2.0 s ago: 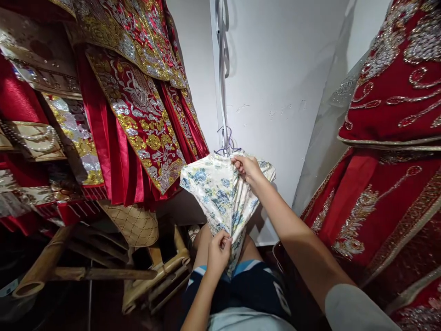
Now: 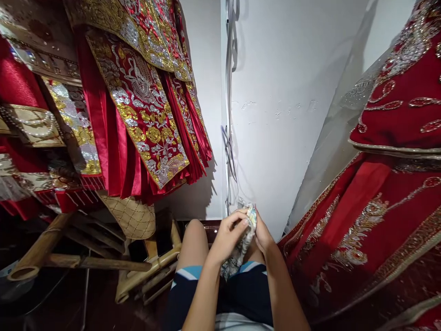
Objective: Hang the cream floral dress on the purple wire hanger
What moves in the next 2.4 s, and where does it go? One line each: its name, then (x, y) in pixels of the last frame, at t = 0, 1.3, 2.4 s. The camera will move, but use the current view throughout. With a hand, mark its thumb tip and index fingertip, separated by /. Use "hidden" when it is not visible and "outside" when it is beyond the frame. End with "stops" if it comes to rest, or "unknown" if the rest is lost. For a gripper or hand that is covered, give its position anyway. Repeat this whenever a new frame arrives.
cream floral dress: (241, 241) (223, 224) (226, 213)
left hand: (248, 220)/(250, 226) (203, 219)/(190, 216) (207, 158)/(212, 160)

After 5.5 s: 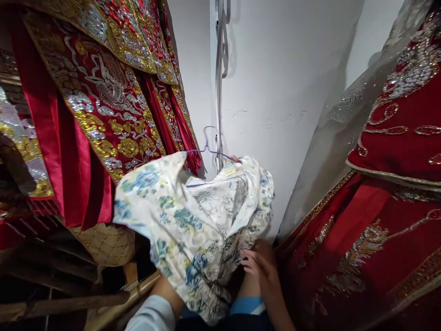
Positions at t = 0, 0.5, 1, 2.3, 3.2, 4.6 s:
cream floral dress: (200, 225) (211, 225) (206, 230) (213, 220) (216, 214) (224, 216)
right hand: (250, 257)/(242, 252) (230, 260)/(223, 262) (226, 252)/(225, 254) (218, 265)/(213, 284) (226, 172)/(223, 179) (223, 230)/(221, 241)

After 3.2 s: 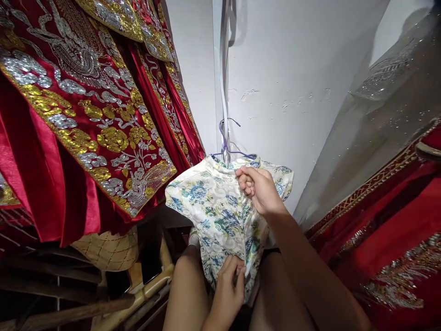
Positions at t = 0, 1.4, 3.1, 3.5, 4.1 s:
cream floral dress: (226, 216) (236, 219) (274, 270) (232, 241) (223, 228)
right hand: (238, 166)/(235, 176) (236, 236)/(234, 250) unknown

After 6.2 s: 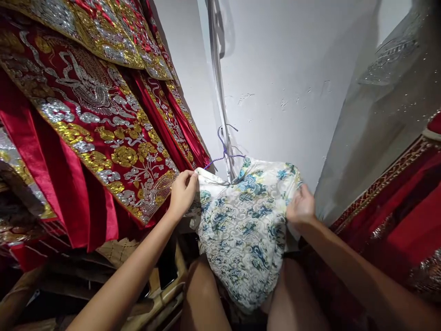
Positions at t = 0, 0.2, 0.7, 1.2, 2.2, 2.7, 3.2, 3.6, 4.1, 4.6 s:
cream floral dress: (243, 225) (249, 213) (185, 276) (215, 223) (215, 224) (217, 221) (219, 221) (218, 221) (228, 215) (233, 210)
purple wire hanger: (226, 159) (226, 159) (175, 218) (241, 159) (231, 168) stops
left hand: (196, 173)/(198, 180) (202, 165)/(200, 174) (178, 166)/(195, 189) (181, 190)/(202, 191) (221, 270)/(216, 245) (223, 271)/(212, 246) (224, 269)/(214, 245) (218, 269)/(209, 249) (206, 253)/(192, 247) (248, 256)/(246, 252)
right hand: (304, 170)/(288, 169) (297, 142)/(281, 142) (233, 248)/(221, 192) (268, 191)/(270, 163) (238, 242)/(241, 244) (247, 245)/(247, 244) (251, 245)/(252, 259) (260, 244)/(257, 248) (257, 248)/(254, 253) (255, 251)/(252, 257)

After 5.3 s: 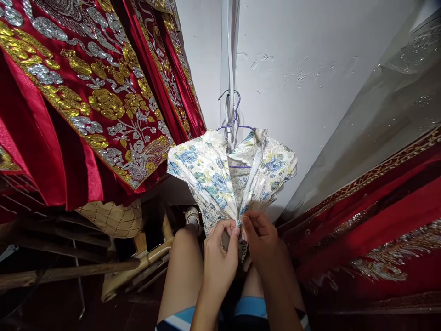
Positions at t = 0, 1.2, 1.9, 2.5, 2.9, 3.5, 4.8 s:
cream floral dress: (229, 184) (226, 182) (224, 183) (223, 186) (224, 186) (230, 197) (237, 190)
left hand: (236, 227)/(239, 232) (233, 231)/(236, 237) (231, 232)/(233, 239) (235, 235)/(236, 242) (230, 235)/(230, 243) (237, 143)/(240, 142) (199, 182)/(197, 182)
right hand: (243, 217)/(240, 222) (238, 206)/(236, 212) (235, 192)/(235, 196) (242, 155)/(243, 157) (245, 133)/(246, 138) (244, 145)/(240, 149) (232, 207)/(236, 213)

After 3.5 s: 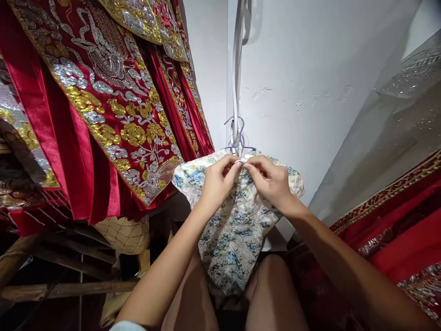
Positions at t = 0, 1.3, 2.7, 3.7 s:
cream floral dress: (236, 216) (243, 207) (244, 250) (222, 212)
left hand: (241, 164)/(244, 163) (206, 198)/(204, 199) (228, 245)/(216, 257) (180, 174)/(182, 177)
right hand: (248, 167)/(244, 169) (238, 226)/(242, 232) (255, 194)/(250, 208) (258, 184)/(264, 191)

